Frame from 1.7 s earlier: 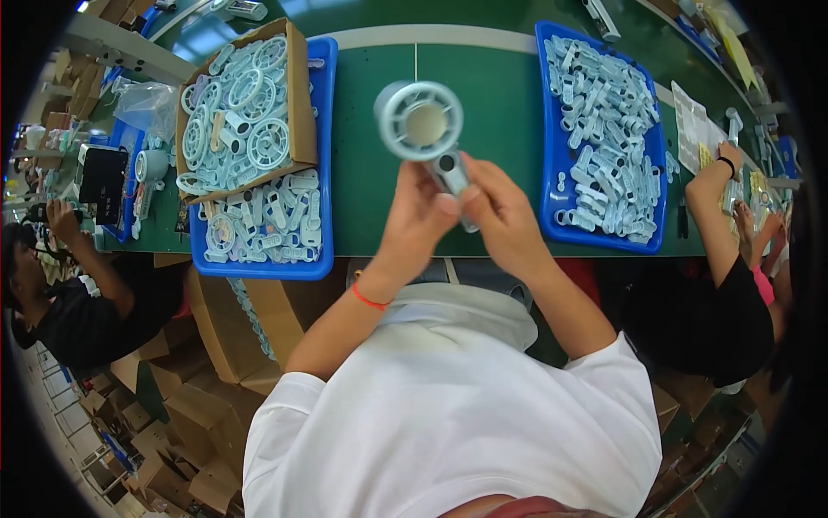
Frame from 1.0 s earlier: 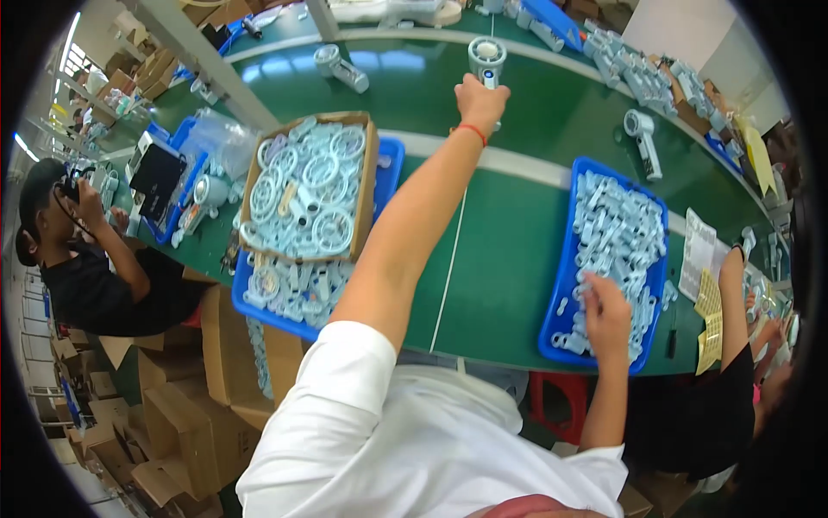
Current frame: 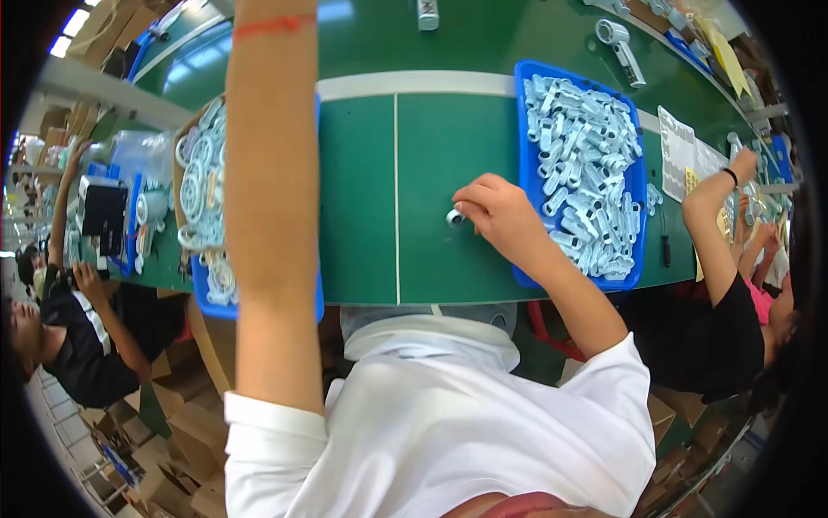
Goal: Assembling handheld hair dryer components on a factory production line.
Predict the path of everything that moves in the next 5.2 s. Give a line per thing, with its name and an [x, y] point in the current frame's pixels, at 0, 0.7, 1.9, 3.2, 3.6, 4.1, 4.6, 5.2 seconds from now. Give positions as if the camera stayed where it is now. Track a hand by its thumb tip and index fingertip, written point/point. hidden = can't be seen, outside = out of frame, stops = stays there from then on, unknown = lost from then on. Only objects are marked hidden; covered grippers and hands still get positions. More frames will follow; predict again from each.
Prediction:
pale blue handheld dryer body: [279, 73] [347, 239] [423, 226] [410, 238] [388, 279] stops
small pale blue handle cover: [455, 216] [463, 196] [443, 240] hidden hidden hidden hidden hidden
right hand: [463, 214]/[460, 198] [473, 199]/[470, 187] [445, 242]/[453, 229] [423, 223]/[413, 209] [439, 277]/[419, 230] [429, 278]/[414, 246] stops

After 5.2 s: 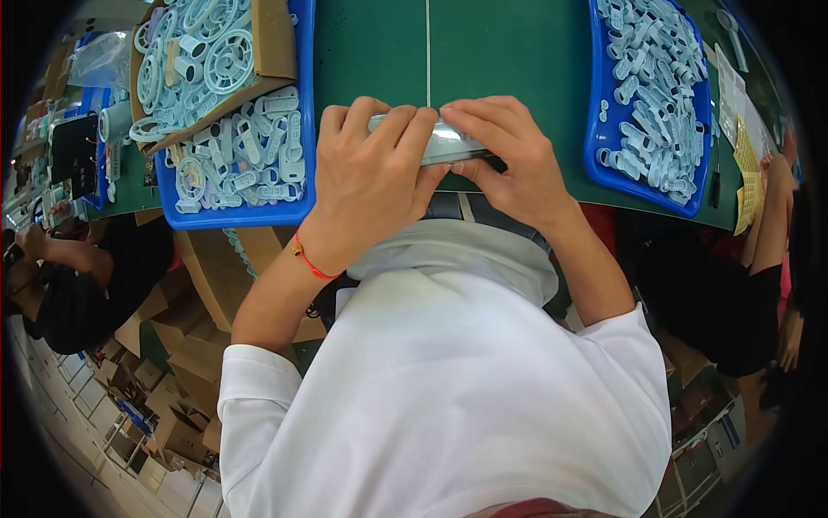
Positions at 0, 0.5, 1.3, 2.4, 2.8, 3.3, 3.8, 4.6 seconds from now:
pale blue handheld dryer body: [435, 139] [457, 49] hidden hidden hidden hidden hidden hidden
pale blue handheld dryer body: hidden outside outside [321, 5] [448, 68] [469, 73] [465, 69] [461, 63]
small pale blue handle cover: hidden hidden hidden [510, 71] [486, 109] [490, 122] [482, 115] [477, 105]
left hand: [429, 164]/[428, 118] [484, 117]/[455, 59] outside outside [491, 143]/[449, 72] [493, 152]/[455, 71] [486, 149]/[444, 67] [488, 139]/[450, 70]
right hand: [460, 166]/[445, 114] [489, 143]/[487, 76] [632, 99]/[629, 73] [517, 80]/[512, 51] [496, 119]/[489, 85] [493, 124]/[498, 106] [485, 117]/[496, 104] [479, 108]/[493, 96]

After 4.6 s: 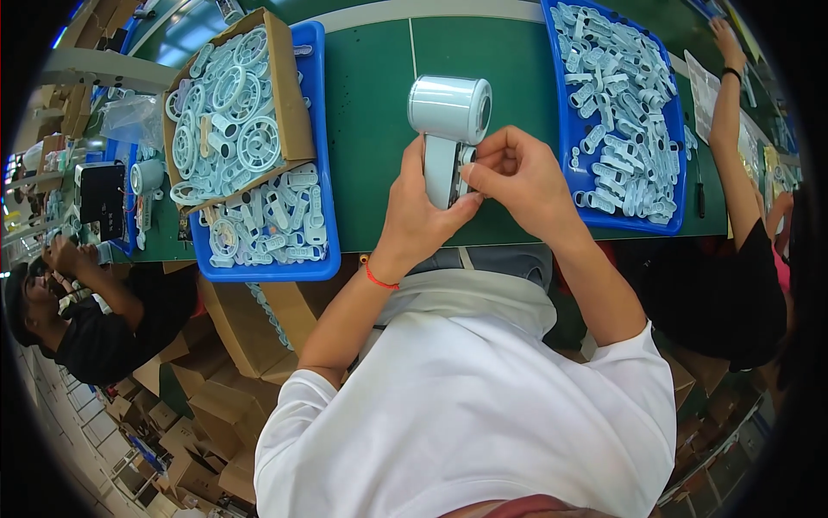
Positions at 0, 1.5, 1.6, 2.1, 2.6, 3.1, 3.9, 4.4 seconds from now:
pale blue handheld dryer body: [446, 133] [407, 192] [417, 187] [437, 189] [462, 119] [482, 0] outside outside
pale blue handheld dryer body: [230, 8] [230, 8] [230, 8] [230, 8] [230, 8] [230, 8] outside [423, 124]
small pale blue handle cover: [463, 168] hidden hidden hidden [478, 157] [491, 36] hidden hidden
left hand: [475, 197]/[439, 138] [458, 248]/[463, 248] [454, 213]/[448, 175] [439, 207]/[436, 172] [465, 189]/[424, 130] [509, 47]/[466, 22] outside [466, 177]/[422, 127]
right hand: [464, 171]/[477, 158] [444, 190]/[423, 156] [448, 200]/[419, 163] [468, 206]/[443, 164] [458, 210]/[463, 147] [604, 120]/[599, 97] [505, 162]/[471, 126] [490, 161]/[478, 127]

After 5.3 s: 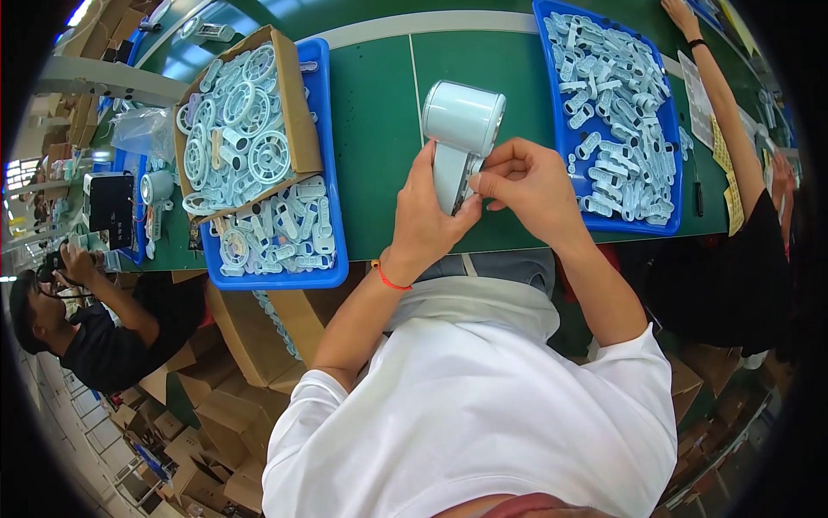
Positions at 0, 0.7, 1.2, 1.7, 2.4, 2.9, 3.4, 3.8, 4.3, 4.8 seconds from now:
pale blue handheld dryer body: [458, 142] [457, 148] [472, 145] [448, 157] [449, 208] [455, 211] [458, 211] [456, 171] [454, 22] outside
small pale blue handle cover: [472, 177] [465, 181] hidden hidden hidden hidden hidden [475, 185] [460, 68] hidden
left hand: [477, 199]/[435, 137] [470, 203]/[460, 164] [489, 224]/[464, 129] [466, 280]/[471, 287] [459, 219]/[458, 180] [457, 215]/[458, 182] [456, 210]/[453, 185] [431, 210]/[384, 150] [490, 75]/[436, 36] outside
right hand: [475, 181]/[483, 171] [465, 176]/[462, 146] [449, 185]/[462, 137] [440, 181]/[436, 141] [483, 226]/[466, 181] [479, 215]/[474, 178] [481, 213]/[475, 178] [489, 214]/[492, 158] [593, 158]/[587, 145] [599, 157]/[589, 119]

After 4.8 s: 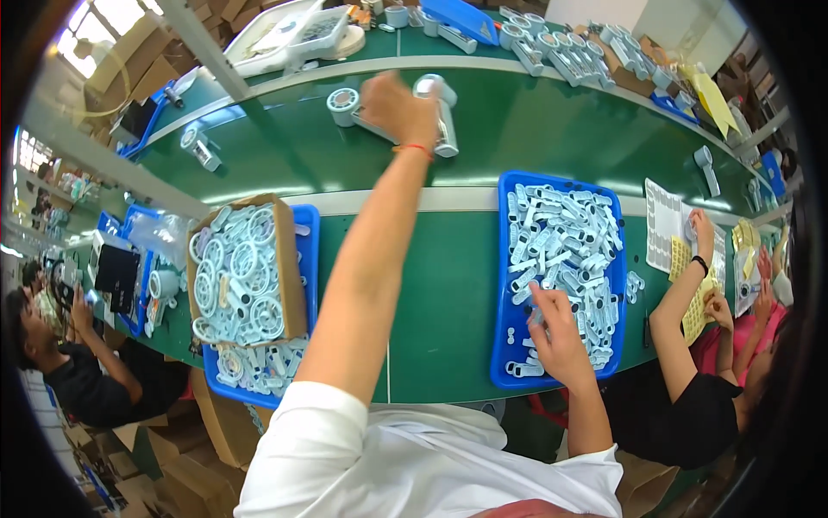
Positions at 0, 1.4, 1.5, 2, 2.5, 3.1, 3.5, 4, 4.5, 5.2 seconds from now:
pale blue handheld dryer body: [360, 114] [418, 316] [419, 314] [419, 314] [419, 328] [453, 339] [366, 349] [398, 353] [393, 355] [439, 201]
small pale blue handle cover: hidden [426, 356] [426, 354] [423, 352] [417, 357] hidden hidden hidden hidden [439, 227]
left hand: [439, 87]/[387, 74] [436, 368]/[405, 309] [436, 364]/[405, 307] [428, 357]/[406, 310] [423, 366]/[424, 336] [389, 348]/[384, 330] [419, 401]/[409, 388] [396, 360]/[393, 338] [397, 365]/[394, 339] [464, 240]/[428, 204]
right hand: [538, 320]/[531, 289] [433, 348]/[437, 330] [432, 346]/[435, 330] [427, 345]/[437, 337] [422, 356]/[418, 315] [406, 337]/[414, 328] [395, 357]/[378, 331] [419, 358]/[404, 334] [417, 363]/[404, 335] [545, 343]/[537, 334]

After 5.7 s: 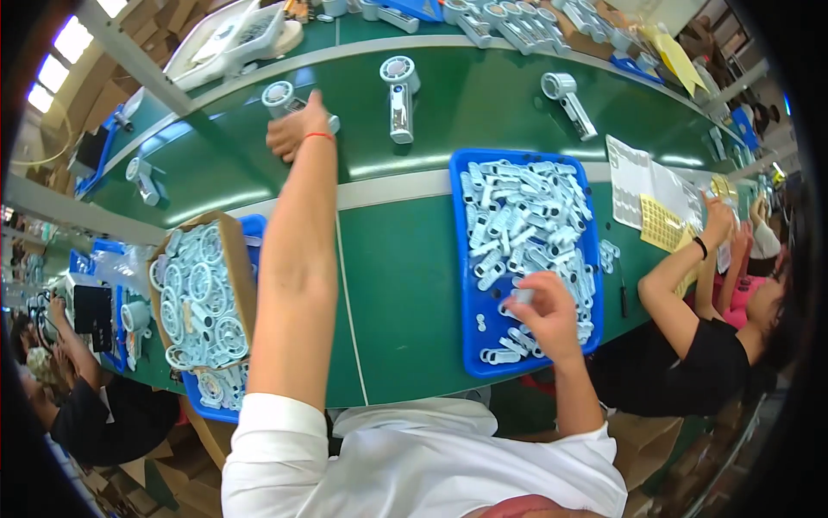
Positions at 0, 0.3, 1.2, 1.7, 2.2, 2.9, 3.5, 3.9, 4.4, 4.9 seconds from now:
pale blue handheld dryer body: [292, 106] [296, 93] [334, 326] [364, 324] [369, 323] [379, 325] [388, 338] [423, 360] [351, 344] [363, 344]
small pale blue handle cover: [521, 297] [434, 312] [384, 349] [389, 352] [395, 350] [397, 348] [405, 357] hidden hidden hidden
left hand: [314, 94]/[273, 131] [329, 88]/[301, 92] [357, 364]/[339, 319] [400, 373]/[359, 310] [404, 366]/[354, 316] [402, 365]/[368, 321] [410, 387]/[378, 325] [359, 367]/[361, 365] [375, 371]/[361, 340] [370, 356]/[364, 330]
right hand: [515, 308]/[516, 283] [438, 321]/[430, 296] [389, 358]/[380, 332] [391, 358]/[393, 334] [399, 353]/[398, 331] [398, 358]/[401, 337] [370, 372]/[371, 323] [380, 335]/[381, 329] [393, 353]/[367, 321] [395, 350]/[377, 324]

